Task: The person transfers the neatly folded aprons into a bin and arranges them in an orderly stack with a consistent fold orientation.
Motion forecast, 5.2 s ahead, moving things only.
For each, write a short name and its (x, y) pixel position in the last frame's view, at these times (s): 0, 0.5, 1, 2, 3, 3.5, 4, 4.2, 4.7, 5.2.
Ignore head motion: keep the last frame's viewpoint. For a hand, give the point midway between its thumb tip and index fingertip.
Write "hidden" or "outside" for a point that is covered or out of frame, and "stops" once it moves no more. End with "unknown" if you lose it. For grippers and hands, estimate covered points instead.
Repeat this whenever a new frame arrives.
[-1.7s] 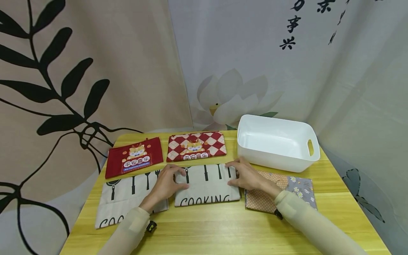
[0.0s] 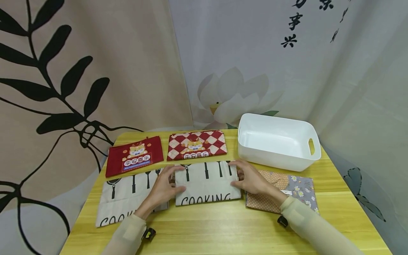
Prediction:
folded white COOKING apron: (208, 183) (207, 180) (208, 176) (217, 163) (235, 153) (243, 150) (250, 145) (254, 143) (260, 139) (267, 134)
left hand: (182, 178) (181, 175) (180, 170) (188, 157) (206, 145) (213, 141) (221, 136) (225, 134) (231, 129) (237, 124)
right hand: (226, 173) (226, 173) (228, 168) (239, 156) (257, 149) (265, 146) (273, 142) (276, 140) (283, 137) (289, 134)

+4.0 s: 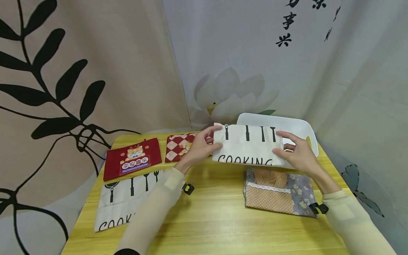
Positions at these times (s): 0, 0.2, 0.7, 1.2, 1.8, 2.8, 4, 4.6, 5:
folded white COOKING apron: (248, 145) (251, 142) (257, 138) (264, 133) (270, 132) (273, 134) (264, 144) stops
left hand: (219, 136) (222, 134) (229, 129) (234, 123) (240, 121) (242, 124) (239, 124) (233, 127) (226, 129)
right hand: (270, 141) (273, 139) (280, 136) (286, 132) (292, 131) (296, 134) (285, 134) (276, 133) (269, 132)

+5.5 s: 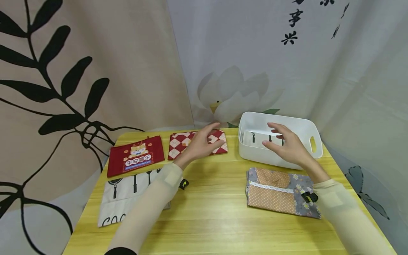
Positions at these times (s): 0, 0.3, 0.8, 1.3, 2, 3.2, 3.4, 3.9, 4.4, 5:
left hand: (218, 133) (213, 136) (202, 140) (189, 146) (169, 155) (143, 166) (139, 168) (129, 172) (118, 177) (107, 183)
right hand: (261, 133) (255, 134) (242, 136) (230, 141) (213, 150) (188, 167) (183, 170) (176, 172) (167, 178) (161, 181)

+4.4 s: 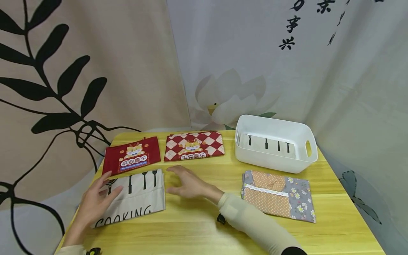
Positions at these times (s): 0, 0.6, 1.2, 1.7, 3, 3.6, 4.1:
folded white COOKING apron: (129, 198) (129, 198) (129, 199) (130, 198) (134, 194) (137, 188) (140, 188)
left hand: (114, 178) (102, 183) (101, 188) (104, 191) (109, 191) (112, 188) (116, 187)
right hand: (163, 179) (157, 183) (154, 185) (154, 185) (154, 185) (157, 179) (160, 176)

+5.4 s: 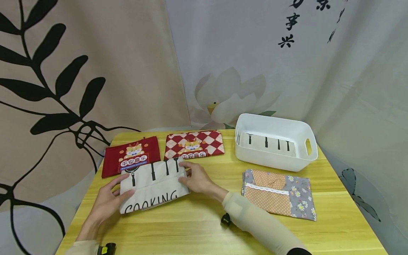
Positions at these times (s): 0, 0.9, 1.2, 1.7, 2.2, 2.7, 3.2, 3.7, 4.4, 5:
folded white COOKING apron: (154, 186) (167, 175) (171, 172) (177, 167) (182, 162) (189, 157) (196, 153) (203, 150) (213, 147) (222, 144)
left hand: (129, 182) (142, 170) (145, 166) (151, 161) (156, 157) (162, 152) (169, 146) (176, 143) (186, 139) (196, 136)
right hand: (175, 171) (188, 162) (192, 159) (198, 156) (204, 152) (211, 149) (218, 146) (225, 144) (235, 142) (245, 140)

